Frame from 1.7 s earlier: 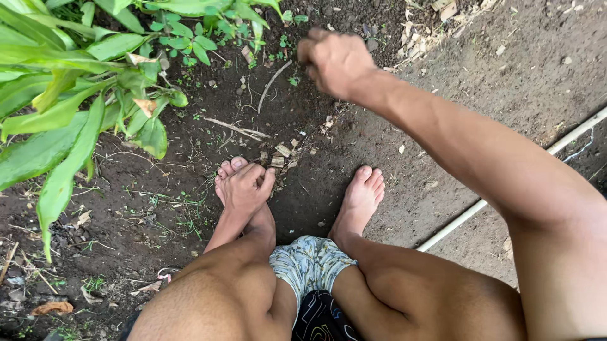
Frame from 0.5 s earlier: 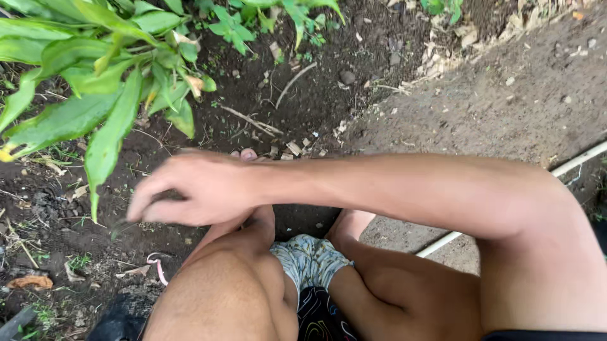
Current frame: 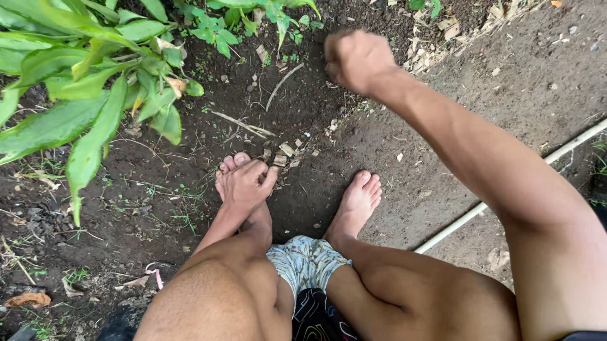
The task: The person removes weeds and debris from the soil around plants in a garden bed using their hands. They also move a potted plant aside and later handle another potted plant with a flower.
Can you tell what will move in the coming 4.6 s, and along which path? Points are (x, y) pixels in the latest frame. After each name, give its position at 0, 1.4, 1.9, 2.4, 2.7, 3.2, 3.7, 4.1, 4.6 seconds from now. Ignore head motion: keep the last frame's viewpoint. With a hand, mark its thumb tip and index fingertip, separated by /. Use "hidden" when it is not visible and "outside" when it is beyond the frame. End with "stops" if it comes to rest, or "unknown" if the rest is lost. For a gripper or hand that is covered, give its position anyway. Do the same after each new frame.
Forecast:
sapling in black polybag: hidden hidden hidden hidden hidden hidden hidden outside (561, 34)
dry yellow-brown leaf with stalk: hidden hidden hidden (262, 118) (133, 192) (164, 175) stops
left hand: (273, 169)/(261, 179) (266, 167)/(255, 178) (265, 164)/(254, 175) (265, 163)/(255, 173) (263, 165)/(254, 174) (271, 182)/(265, 186) (305, 187)/(297, 185) (331, 180)/(324, 175) (332, 172)/(323, 168)
right hand: (331, 69)/(332, 60) (410, 40)/(402, 39) outside (300, 156)/(287, 152) (294, 138)/(274, 126) outside outside outside/(582, 7) (573, 67)/(556, 80)

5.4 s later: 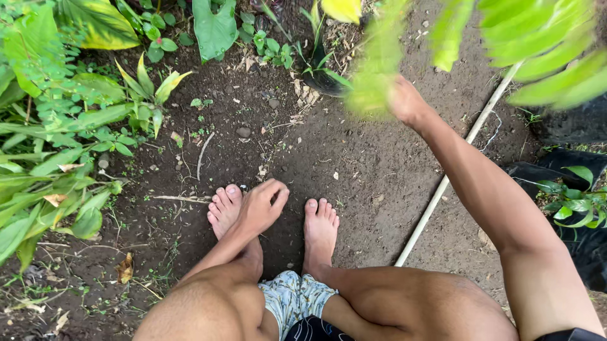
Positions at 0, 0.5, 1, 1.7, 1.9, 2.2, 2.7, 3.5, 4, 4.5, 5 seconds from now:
green grassy weed sprig: (318, 64) (318, 64) (321, 42) (290, 50) (291, 49) (284, 56) (273, 40) (223, 82) hidden hidden hidden
left hand: (286, 190)/(284, 190) (307, 83)/(302, 72) (315, 61)/(316, 61) (299, 54)/(305, 55) (301, 56)/(304, 52) (312, 65)/(312, 55) (305, 61)/(303, 58) (234, 104)/(237, 103) (33, 297)/(31, 209) (285, 190)/(291, 187) (288, 184)/(291, 183)
right hand: (377, 74)/(373, 99) (374, 78)/(368, 100) (374, 84)/(367, 106) (376, 86)/(366, 107) (375, 86)/(364, 104) (376, 84)/(365, 104) (368, 83)/(358, 101) (356, 97)/(364, 105) (368, 80)/(374, 99) (353, 58)/(346, 48) (372, 41)/(368, 40)

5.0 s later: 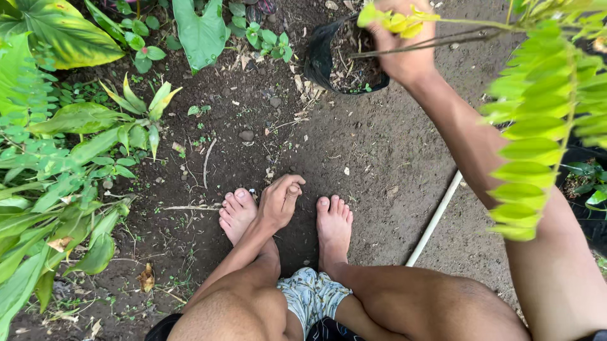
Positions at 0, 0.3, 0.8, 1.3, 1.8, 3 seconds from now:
left hand: (298, 185)/(300, 181) (296, 186)/(298, 187) (298, 186)/(305, 183) (175, 239)/(191, 242) (266, 194)/(257, 211) (287, 186)/(275, 195)
right hand: (379, 22)/(375, 22) (379, 95)/(382, 98) (301, 186)/(296, 179) (316, 179)/(308, 164) (389, 84)/(387, 83) (373, 78)/(369, 70)

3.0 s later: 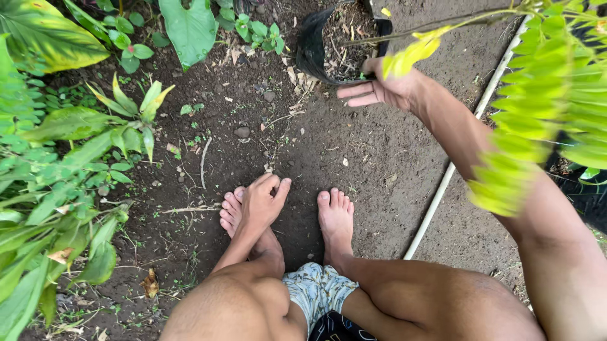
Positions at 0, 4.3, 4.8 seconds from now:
sapling in black polybag: (343, 43) (486, 8) (486, 8)
left hand: (287, 180)/(275, 190) (265, 173)/(258, 189) (266, 173)/(258, 189)

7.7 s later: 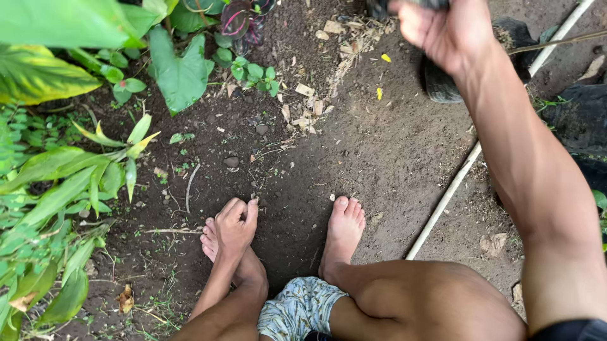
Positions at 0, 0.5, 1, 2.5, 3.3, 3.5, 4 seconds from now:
orange-flowered plant in black polybag: (403, 7) (306, 120) (309, 116) (271, 150) (261, 153) stops
left hand: (254, 200)/(245, 214) (258, 174)/(252, 165) (276, 139)/(271, 133) (264, 212)/(214, 176) (296, 234)/(294, 227) stops
right hand: outside/(403, 8) (339, 114)/(319, 129) (341, 115)/(319, 129) (308, 161)/(288, 121) (298, 141)/(284, 124) (295, 136)/(284, 134) (298, 132)/(297, 132)

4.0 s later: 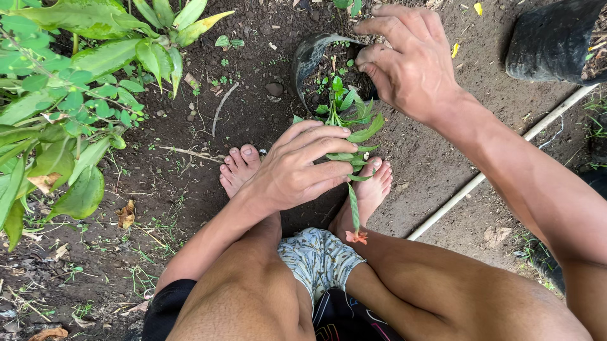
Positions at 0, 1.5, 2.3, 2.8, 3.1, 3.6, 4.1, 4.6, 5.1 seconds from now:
small weed seedling: hidden hidden hidden hidden hidden (339, 44) (352, 54) (366, 66) hidden
right hand: (369, 66)/(369, 65) (351, 72)/(346, 70) (363, 53)/(361, 53) (346, 83)/(326, 81) (342, 72)/(333, 74) (355, 69)/(355, 66) (353, 63)/(355, 61) (371, 63)/(368, 62) (249, 202)/(238, 157)

